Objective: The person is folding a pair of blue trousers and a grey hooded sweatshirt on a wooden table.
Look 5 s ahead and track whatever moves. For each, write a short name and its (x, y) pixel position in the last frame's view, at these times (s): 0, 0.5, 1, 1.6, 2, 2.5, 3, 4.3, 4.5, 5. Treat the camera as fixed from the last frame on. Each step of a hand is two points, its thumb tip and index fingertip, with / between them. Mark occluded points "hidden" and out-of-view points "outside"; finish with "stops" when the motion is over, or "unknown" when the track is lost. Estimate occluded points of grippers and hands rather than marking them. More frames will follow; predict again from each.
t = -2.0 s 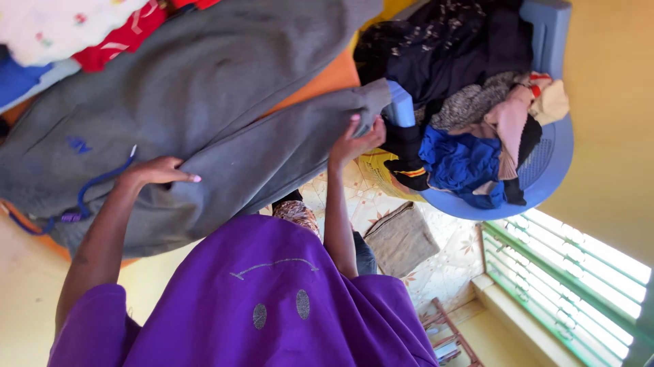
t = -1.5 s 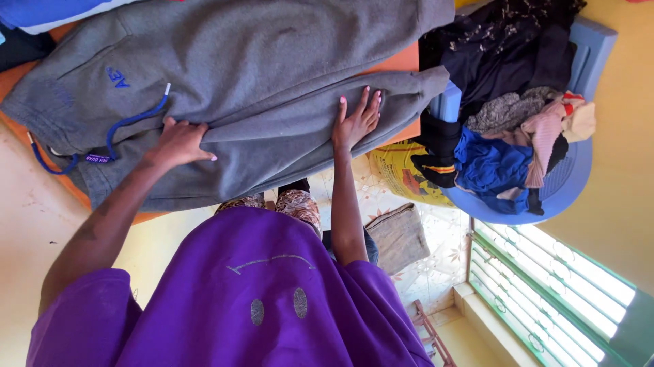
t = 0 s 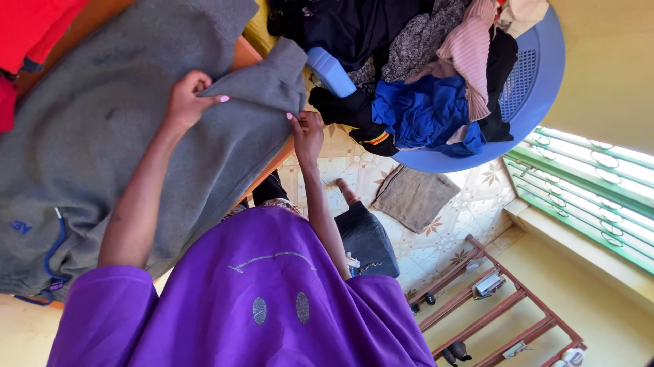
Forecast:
grey sweatpants with blue drawstring: (128, 153) (126, 139) (130, 136) (135, 158) (124, 181) (117, 202) (104, 217) (83, 247) (82, 247) (103, 234)
left hand: (227, 99)/(211, 89) (235, 84)/(217, 77) (272, 61)/(260, 47) (224, 177)/(209, 155) (174, 219)/(148, 208) (109, 270)/(76, 277) (80, 316)/(71, 313) (48, 303)/(22, 319) (49, 303)/(32, 308) (79, 301)/(57, 296)
right hand: (289, 114)/(299, 116) (285, 121)/(288, 126) (294, 84)/(303, 90) (229, 139)/(241, 117) (195, 175)/(208, 152) (138, 237)/(136, 218) (129, 279)/(110, 261) (63, 275)/(40, 272) (69, 282)/(67, 280) (129, 289)/(112, 281)

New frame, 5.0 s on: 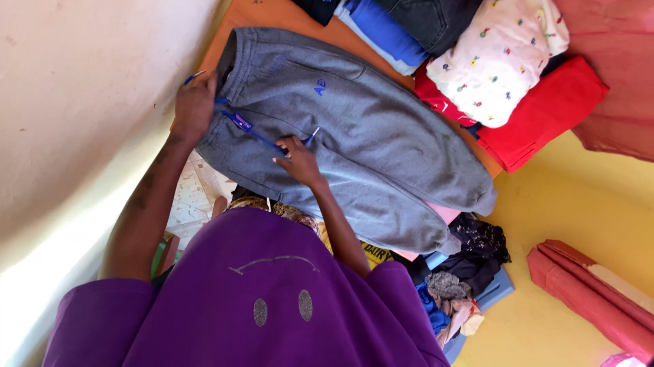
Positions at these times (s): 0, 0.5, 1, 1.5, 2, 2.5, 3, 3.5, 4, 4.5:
grey sweatpants with blue drawstring: (337, 143) (333, 142) (335, 135) (346, 143) (347, 148) (344, 150) (349, 156) (342, 154) stops
left hand: (210, 93)/(216, 71) (282, 135)/(286, 127) (262, 134)/(251, 100) (259, 139)/(260, 113) (311, 116)/(316, 110) (305, 164)/(318, 138) (326, 170)/(333, 158) (239, 183)/(258, 167) (239, 169)/(258, 158) (240, 163)/(256, 155)
right hand: (271, 162)/(276, 144) (260, 144)/(274, 112) (312, 135)/(326, 133) (320, 129)/(323, 133) (326, 169)/(329, 171) (326, 187)/(355, 188) (365, 191)/(390, 193) (306, 213)/(307, 199) (310, 213)/(306, 197) (342, 216)/(340, 205)

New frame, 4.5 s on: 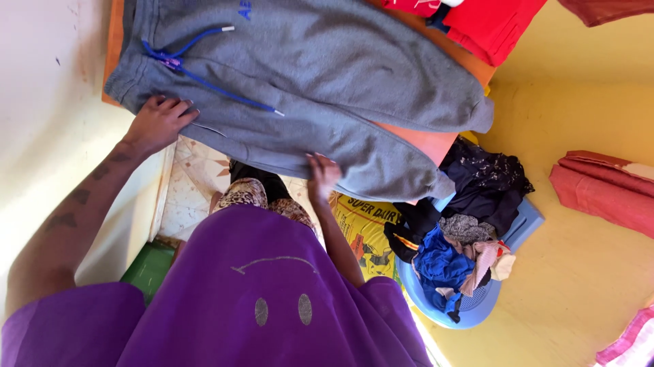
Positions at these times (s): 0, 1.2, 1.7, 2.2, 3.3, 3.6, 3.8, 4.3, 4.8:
grey sweatpants with blue drawstring: (296, 90) (299, 32) (297, 22) (279, 42) (280, 51) (289, 55) (295, 52) (299, 50) (290, 52)
left hand: (179, 122)/(196, 110) outside outside (201, 11)/outside (355, 79)/(340, 49) (370, 87)/(358, 58) (370, 86)/(358, 57) (387, 94)/(388, 65) (290, 38)/(279, 12)
right hand: (318, 167)/(311, 154) (316, 3)/outside (306, 28)/(338, 18) (267, 88)/(299, 68) (385, 105)/(396, 88) (426, 113)/(434, 90) (461, 114)/(465, 104) (447, 92)/(463, 86) (412, 92)/(435, 85)

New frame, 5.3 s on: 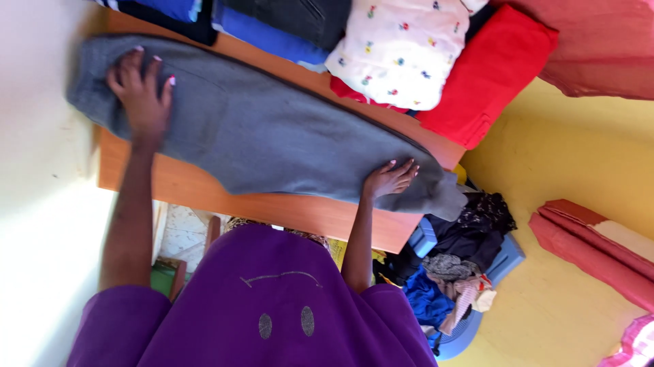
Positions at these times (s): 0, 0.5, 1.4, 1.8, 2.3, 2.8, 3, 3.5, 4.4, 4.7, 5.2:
grey sweatpants with blue drawstring: (261, 133) (270, 127) (282, 134) (293, 145) (292, 144) (251, 131) (260, 134) (250, 136) (222, 133) (212, 139) (220, 138)
left hand: (172, 83)/(157, 62) (259, 127)/(253, 96) (417, 202)/(424, 177) (418, 190)/(420, 166) (362, 153)/(370, 160) (341, 163)/(333, 157) (356, 186)/(363, 177) (360, 201)/(358, 181) (281, 195)/(283, 188) (247, 189)/(229, 191) (242, 189)/(230, 186)
right hand: (393, 155)/(413, 155) (289, 134)/(309, 120) (434, 197)/(461, 208) (430, 190)/(436, 188) (373, 197)/(386, 194) (352, 198)/(361, 188) (363, 199)/(366, 189) (376, 175)/(374, 166) (307, 144)/(316, 123) (302, 144)/(314, 138) (303, 141)/(319, 139)

